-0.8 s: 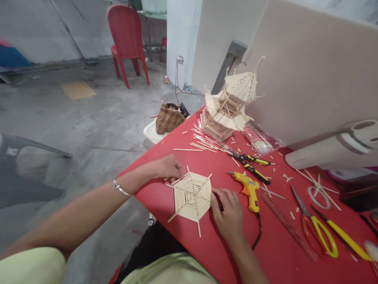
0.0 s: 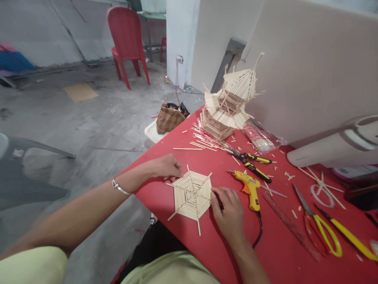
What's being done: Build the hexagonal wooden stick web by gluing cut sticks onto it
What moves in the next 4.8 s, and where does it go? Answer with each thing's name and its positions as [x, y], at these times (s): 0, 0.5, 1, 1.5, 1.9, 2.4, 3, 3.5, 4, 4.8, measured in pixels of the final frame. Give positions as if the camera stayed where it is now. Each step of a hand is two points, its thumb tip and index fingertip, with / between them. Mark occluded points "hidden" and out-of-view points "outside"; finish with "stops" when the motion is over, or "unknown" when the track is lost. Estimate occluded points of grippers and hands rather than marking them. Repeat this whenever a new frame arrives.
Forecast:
left hand: [181, 177]/[178, 181] [181, 177]/[178, 181] [183, 173]/[186, 175] [178, 171]/[187, 173] [180, 173]/[182, 177] [180, 174]/[182, 176] [179, 174]/[179, 178] [179, 175]/[179, 179] [179, 176]/[179, 179] [180, 175]/[183, 177]

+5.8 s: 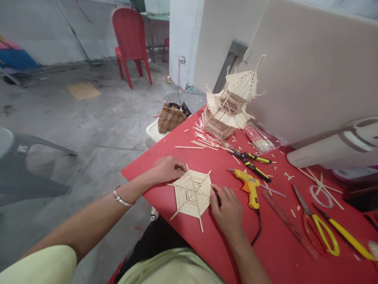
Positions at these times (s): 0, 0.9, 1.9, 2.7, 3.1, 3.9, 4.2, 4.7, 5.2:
left hand: [181, 172]/[186, 173] [181, 171]/[182, 175] [181, 173]/[179, 178] [169, 184]/[173, 187] [169, 183]/[172, 187] [173, 185]/[182, 179] stops

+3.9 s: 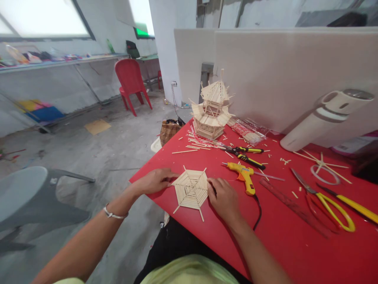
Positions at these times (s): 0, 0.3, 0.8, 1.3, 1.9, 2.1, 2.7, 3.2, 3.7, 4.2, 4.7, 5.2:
left hand: [173, 184]/[180, 179] [172, 183]/[181, 180] [171, 183]/[180, 180] [171, 183]/[180, 180] [171, 183]/[181, 179] [172, 183]/[181, 179] [171, 183]/[181, 180] [170, 183]/[180, 179] [169, 181]/[170, 182] [172, 194]/[177, 186] [170, 185]/[176, 184] [170, 165]/[173, 167]
right hand: [210, 184]/[207, 181] [210, 184]/[207, 181] [210, 184]/[207, 181] [210, 184]/[207, 181] [210, 184]/[207, 181] [210, 184]/[207, 181] [210, 184]/[207, 181] [210, 184]/[207, 181] [214, 191]/[210, 189] [214, 191]/[209, 191] [213, 164]/[210, 164] [197, 151]/[198, 149]

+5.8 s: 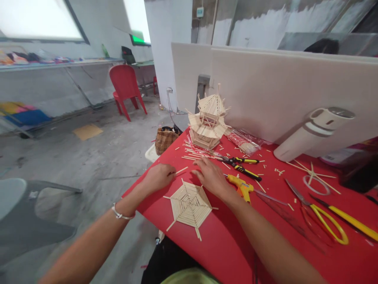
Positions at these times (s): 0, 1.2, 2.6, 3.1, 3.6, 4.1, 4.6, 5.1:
black and yellow cutting pliers: [236, 163] [236, 163] [213, 186] [208, 185] stops
long wooden stick: [180, 171] [175, 185] [176, 189] [167, 197] stops
left hand: [174, 174]/[175, 178] [169, 190]/[167, 195] [167, 192]/[168, 197] [174, 188]/[176, 192] [178, 186]/[181, 189] [178, 186]/[182, 189] [179, 185]/[182, 189] [167, 200]/[168, 198]
right hand: [195, 172]/[194, 167] [247, 188]/[250, 190] [211, 202]/[211, 194] [208, 200]/[208, 192] stops

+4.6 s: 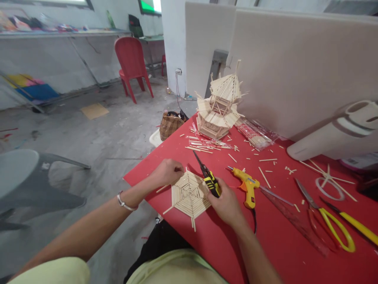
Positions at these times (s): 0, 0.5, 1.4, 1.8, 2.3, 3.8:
black and yellow cutting pliers: [209, 177] [208, 178] [210, 178] [216, 189] [192, 193] [198, 183]
long wooden stick: [168, 184] [170, 184] [174, 181] [168, 173] [174, 164] [197, 165]
left hand: [179, 173]/[182, 177] [166, 186]/[168, 184] [166, 184]/[168, 187] [158, 177]/[161, 180] [165, 179]/[163, 177] [180, 178]/[176, 195]
right hand: [207, 191]/[209, 182] [207, 192]/[209, 183] [210, 193]/[210, 185] [212, 214]/[203, 213] [197, 218]/[198, 185] [204, 202]/[203, 174]

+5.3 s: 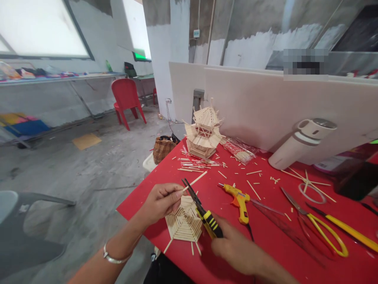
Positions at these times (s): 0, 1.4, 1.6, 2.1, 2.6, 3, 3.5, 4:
black and yellow cutting pliers: [204, 214] [198, 206] [197, 205] [197, 207] [203, 219] [202, 216] [207, 198] [211, 201]
long wooden stick: [194, 182] [194, 186] [192, 187] [193, 189] [190, 187] [179, 185] [188, 167] [176, 165]
left hand: [184, 193]/[184, 202] [182, 200]/[174, 216] [184, 201]/[179, 215] [182, 205]/[186, 211] [181, 198]/[183, 206] [183, 184]/[180, 195] [194, 167]/[190, 175] [181, 167]/[177, 169]
right hand: [218, 248]/[203, 232] [206, 228]/[203, 198] [206, 225]/[203, 197] [208, 228]/[202, 196] [215, 251]/[195, 218] [218, 263]/[197, 238] [221, 233]/[202, 215] [228, 233]/[217, 224]

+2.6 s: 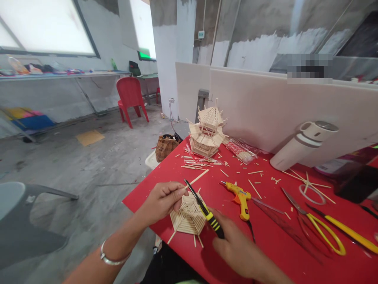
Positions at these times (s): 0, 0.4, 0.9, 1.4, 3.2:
black and yellow cutting pliers: [206, 211] [205, 209] [210, 193] [214, 195] [195, 186]
long wooden stick: [194, 181] [183, 180] [191, 164] [180, 161] [179, 184]
left hand: [187, 190]/[187, 198] [187, 179]/[184, 189] [198, 164]/[193, 172] [185, 162]/[182, 165] [205, 206]/[201, 206]
right hand: [217, 241]/[199, 211] [221, 251]/[200, 229] [223, 224]/[204, 209] [230, 224]/[220, 217] unknown

